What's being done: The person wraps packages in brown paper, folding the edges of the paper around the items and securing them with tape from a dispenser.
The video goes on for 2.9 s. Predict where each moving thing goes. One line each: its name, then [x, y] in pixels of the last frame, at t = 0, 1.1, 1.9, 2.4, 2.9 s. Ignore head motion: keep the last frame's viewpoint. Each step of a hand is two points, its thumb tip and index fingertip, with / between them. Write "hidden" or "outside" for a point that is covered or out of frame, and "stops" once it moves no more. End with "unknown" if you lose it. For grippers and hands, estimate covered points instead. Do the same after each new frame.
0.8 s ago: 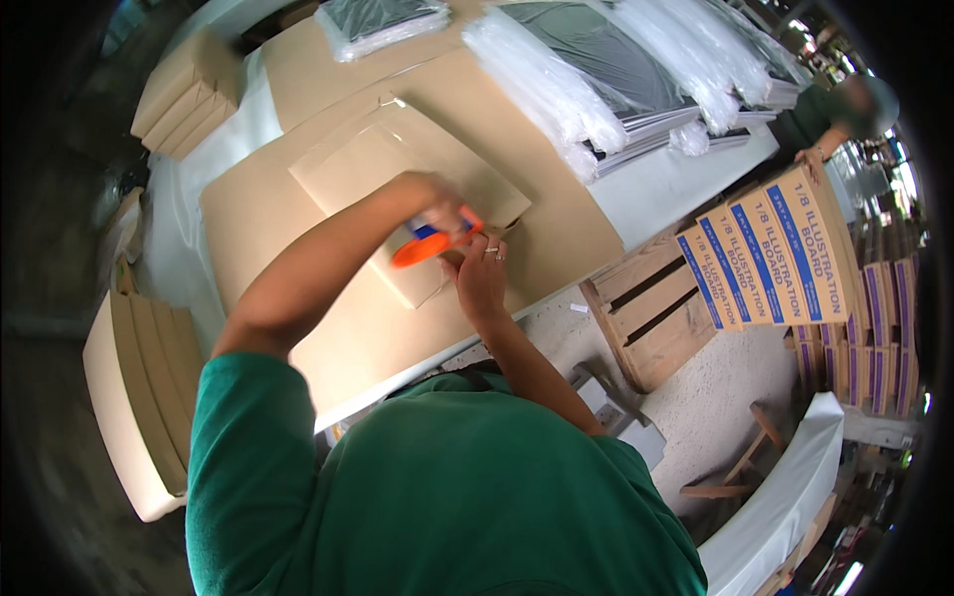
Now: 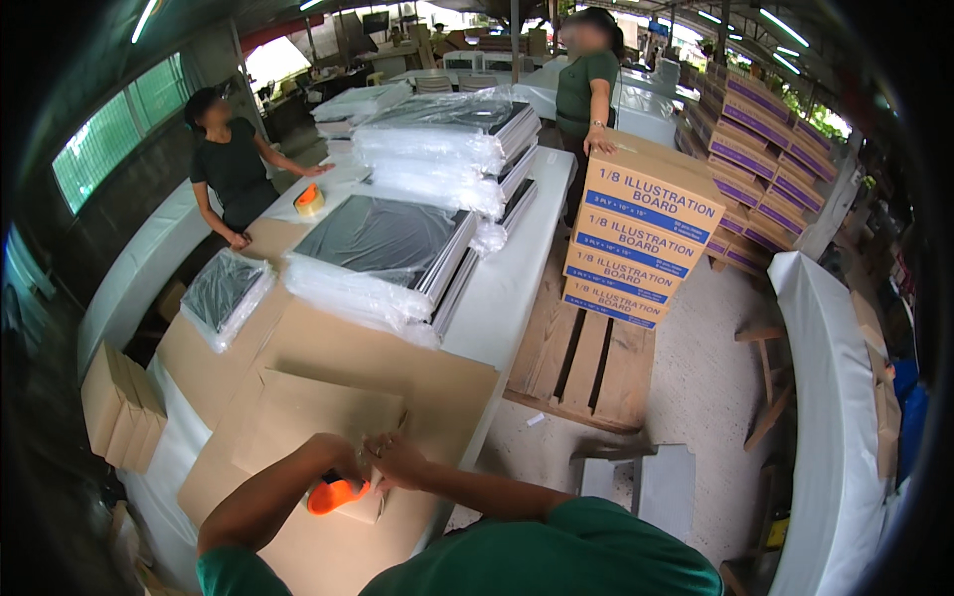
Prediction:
orange and blue tape dispenser: [338, 489] [257, 583] stops
left hand: [350, 497]/[342, 477] [275, 580]/[256, 585] [322, 538]/[293, 544] stops
right hand: [382, 490]/[363, 447] [337, 417]/[347, 382] [337, 397]/[357, 395] stops

